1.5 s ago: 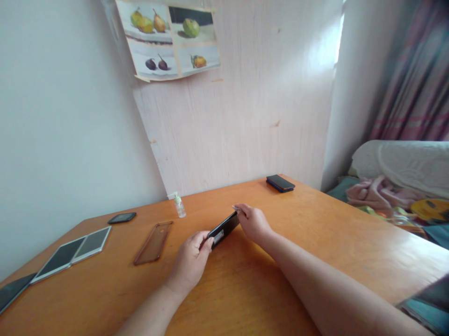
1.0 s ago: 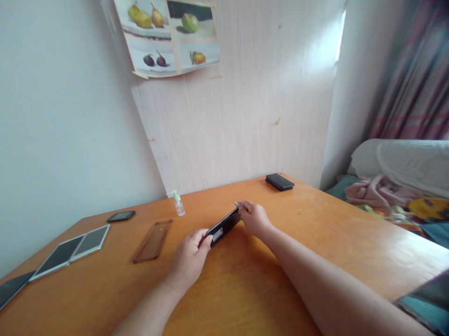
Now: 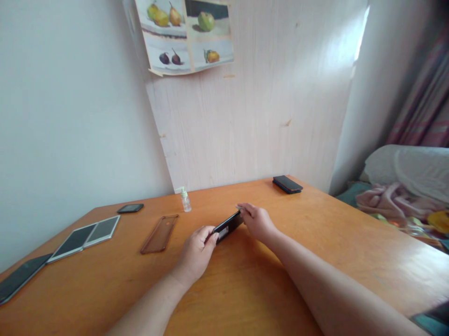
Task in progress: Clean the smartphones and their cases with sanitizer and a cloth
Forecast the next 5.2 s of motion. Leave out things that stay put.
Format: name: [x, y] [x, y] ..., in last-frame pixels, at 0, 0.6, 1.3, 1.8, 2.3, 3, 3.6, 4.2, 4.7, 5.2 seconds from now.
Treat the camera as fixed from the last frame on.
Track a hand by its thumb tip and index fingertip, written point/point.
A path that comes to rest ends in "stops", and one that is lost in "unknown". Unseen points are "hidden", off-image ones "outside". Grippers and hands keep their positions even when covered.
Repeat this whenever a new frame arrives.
black smartphone: [227, 227] [229, 225] [218, 221] [211, 227] [210, 227] [216, 224] [211, 230] [217, 222] stops
small white cloth: [239, 206] [246, 207] [234, 210] [218, 221] [221, 218] [226, 213] [221, 221] [225, 215] stops
left hand: [218, 235]/[220, 239] [216, 233]/[216, 239] [208, 232]/[210, 230] [210, 233]/[214, 233] [213, 232]/[218, 227] stops
right hand: [241, 211]/[235, 207] [246, 207]/[241, 211] [232, 217]/[229, 211] [220, 238]/[207, 219] [223, 235]/[211, 217] [230, 226]/[220, 208] [223, 235]/[211, 218] [231, 223]/[223, 208] [231, 224]/[222, 208] [229, 227]/[219, 211]

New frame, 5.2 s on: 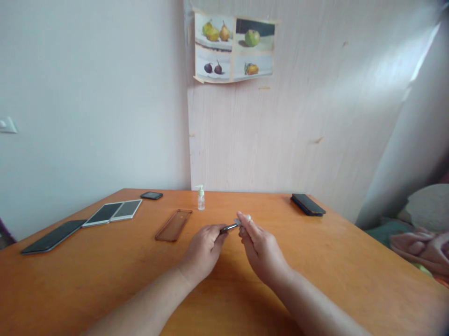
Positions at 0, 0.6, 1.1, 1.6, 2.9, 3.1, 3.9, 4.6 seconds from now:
black smartphone: [230, 227] [244, 227] [226, 233] [229, 229] [226, 231] [231, 226] [226, 232] [246, 230]
small white cloth: [243, 220] [234, 227] [240, 224] [246, 221] [241, 224] [245, 221] [239, 227] [233, 234]
left hand: [226, 235]/[232, 229] [229, 237]/[234, 239] [229, 237]/[234, 238] [228, 236]/[234, 233] [227, 236]/[233, 234] [227, 232]/[234, 228] [231, 237]/[231, 235] [226, 249]/[228, 252]
right hand: [244, 233]/[236, 215] [235, 244]/[224, 223] [238, 240]/[228, 220] [242, 235]/[233, 217] [239, 239]/[231, 220] [247, 225]/[242, 213] [242, 234]/[237, 231] [238, 241]/[229, 228]

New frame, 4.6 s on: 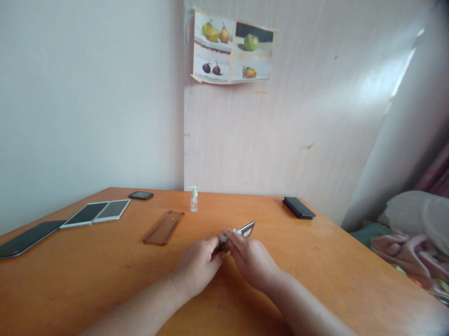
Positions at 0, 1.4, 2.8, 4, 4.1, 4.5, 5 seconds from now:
black smartphone: [240, 233] [232, 241] [234, 241] [234, 237] [234, 237] [230, 232] [226, 236]
small white cloth: [227, 237] [237, 227] [249, 223] [251, 223] [250, 223] [252, 220] [234, 231]
left hand: [219, 253]/[221, 256] [219, 253]/[219, 257] [220, 254]/[218, 257] [219, 252]/[214, 257] [219, 252]/[215, 257] [212, 246]/[211, 249] [220, 243]/[222, 241]
right hand: [232, 245]/[222, 231] [240, 232]/[234, 226] [249, 224]/[246, 222] [251, 221]/[249, 230] [249, 223]/[248, 232] [250, 219]/[248, 222] [235, 240]/[232, 232]

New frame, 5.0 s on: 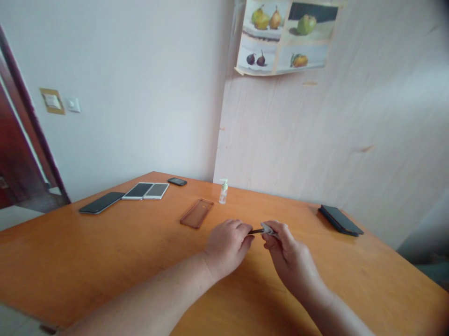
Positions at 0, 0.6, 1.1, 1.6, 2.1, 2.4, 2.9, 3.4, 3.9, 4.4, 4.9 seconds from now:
black smartphone: [257, 231] [255, 229] [252, 228] [253, 232] [255, 225] [253, 222] [249, 217] [244, 211] [250, 214] [251, 217] [252, 219]
small white cloth: [267, 229] [263, 224] [261, 226] [255, 230] [270, 221] [270, 220] [269, 226] [261, 227] [265, 229] [269, 226] [268, 230]
left hand: [251, 237]/[253, 236] [249, 234]/[253, 235] [249, 232]/[253, 235] [249, 234]/[254, 238] [245, 227]/[250, 226] [241, 224]/[248, 218] [237, 220]/[244, 213] [233, 215]/[240, 206] [240, 219]/[246, 211] [242, 220]/[248, 215] [245, 223]/[250, 218]
right hand: [268, 238]/[265, 229] [269, 238]/[261, 221] [266, 237]/[259, 221] [263, 241]/[254, 225] [277, 224]/[265, 224] [277, 224]/[263, 223] [274, 224]/[264, 230] [270, 224]/[257, 230] [274, 222]/[261, 236] [280, 218]/[266, 233] [277, 220]/[264, 236]

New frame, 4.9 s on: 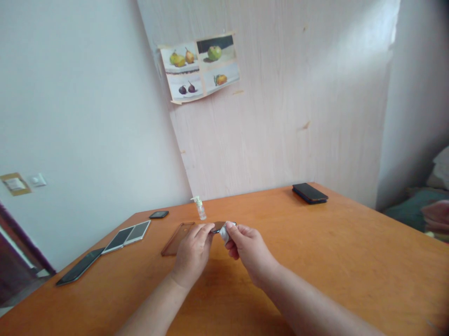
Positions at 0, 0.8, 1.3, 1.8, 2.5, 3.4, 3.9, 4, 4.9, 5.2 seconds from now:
small white cloth: [225, 233] [232, 228] [233, 228] [231, 231] [234, 226] [233, 235] [232, 236] [237, 230] [234, 226] [240, 234]
left hand: [211, 234]/[216, 227] [212, 233]/[216, 226] [212, 234]/[216, 226] [212, 234]/[216, 226] [210, 232]/[214, 226] [208, 235]/[215, 225] [208, 236]/[216, 226] [209, 235]/[214, 226] [215, 236]/[218, 236] [215, 237]/[218, 234]
right hand: [228, 222]/[227, 240] [234, 217]/[233, 235] [235, 215]/[232, 234] [233, 217]/[232, 237] [238, 215]/[235, 231] [234, 222]/[230, 239] [233, 218]/[231, 241] [238, 216]/[236, 233] [229, 222]/[235, 222] [238, 219]/[239, 229]

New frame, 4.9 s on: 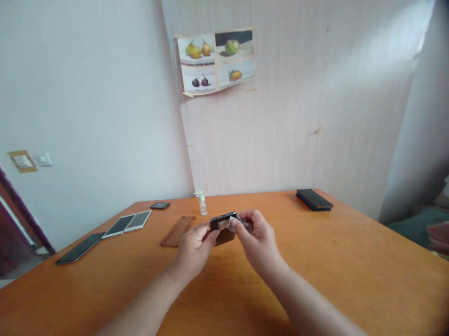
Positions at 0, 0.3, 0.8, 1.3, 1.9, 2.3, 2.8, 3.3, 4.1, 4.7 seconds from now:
black smartphone: [224, 228] [224, 228] [234, 233] [226, 236] [228, 245] [231, 240] [229, 243] [230, 247] [236, 243] [233, 243]
small white cloth: [239, 224] [243, 233] [245, 241] [253, 233] hidden hidden hidden hidden hidden hidden
left hand: [217, 232]/[220, 233] [217, 233]/[220, 231] [231, 255]/[222, 222] [226, 253]/[219, 230] [228, 265]/[224, 241] [225, 260]/[221, 239] [228, 261]/[222, 242] [232, 267]/[226, 240] [224, 264]/[219, 233] [226, 268]/[219, 233]
right hand: [234, 220]/[239, 220] [242, 218]/[242, 227] [239, 228]/[252, 217] [246, 225]/[256, 215] [239, 247]/[235, 237] [223, 264]/[218, 252] [230, 255]/[229, 244] [237, 246]/[237, 241] [211, 263]/[206, 257] [222, 255]/[219, 248]

